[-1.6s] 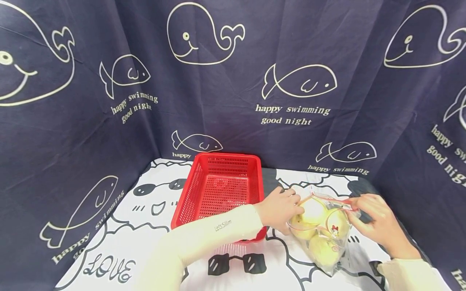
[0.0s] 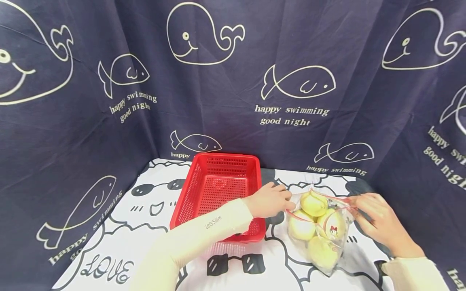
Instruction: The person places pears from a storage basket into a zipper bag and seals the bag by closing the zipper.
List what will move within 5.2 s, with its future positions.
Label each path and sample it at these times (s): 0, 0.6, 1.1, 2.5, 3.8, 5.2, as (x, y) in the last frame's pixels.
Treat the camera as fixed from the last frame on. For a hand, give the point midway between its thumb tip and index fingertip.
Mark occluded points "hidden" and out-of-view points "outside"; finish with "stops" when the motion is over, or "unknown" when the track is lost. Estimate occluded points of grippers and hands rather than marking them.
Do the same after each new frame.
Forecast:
clear zipper bag of pears: (319, 228) (315, 223) (309, 221) (303, 219) stops
left hand: (291, 210) (287, 198) (285, 189) (294, 189) (295, 196) (296, 179)
right hand: (355, 210) (353, 203) (351, 198) (340, 187) (350, 195) (330, 218)

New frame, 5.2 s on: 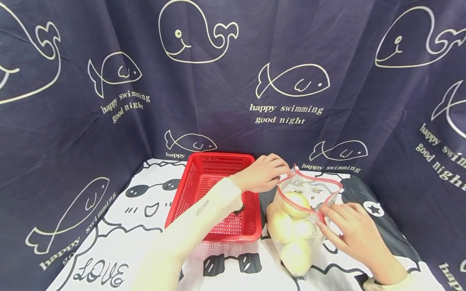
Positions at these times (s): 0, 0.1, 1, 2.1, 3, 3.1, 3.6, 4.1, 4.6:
left hand: (291, 178) (292, 177) (295, 170) (279, 171) (269, 180) (269, 180) (267, 187) (263, 192) (262, 193)
right hand: (325, 217) (325, 217) (326, 217) (345, 212) (361, 199) (361, 198) (361, 191) stops

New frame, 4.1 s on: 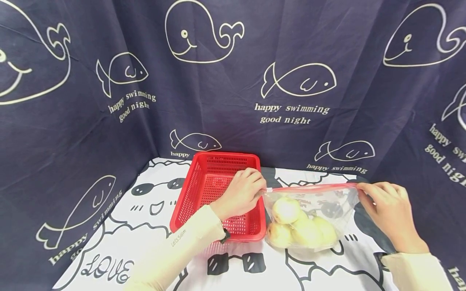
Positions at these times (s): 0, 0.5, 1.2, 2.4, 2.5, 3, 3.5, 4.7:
right hand: (365, 189) (367, 192) (355, 188) (286, 193) (282, 194) (277, 193) (278, 194) (303, 194)

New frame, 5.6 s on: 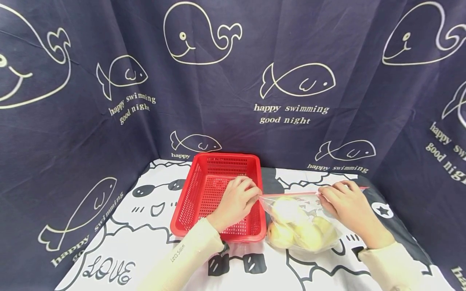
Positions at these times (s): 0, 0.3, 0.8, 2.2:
right hand: (325, 194) (332, 194) (339, 195) (363, 192)

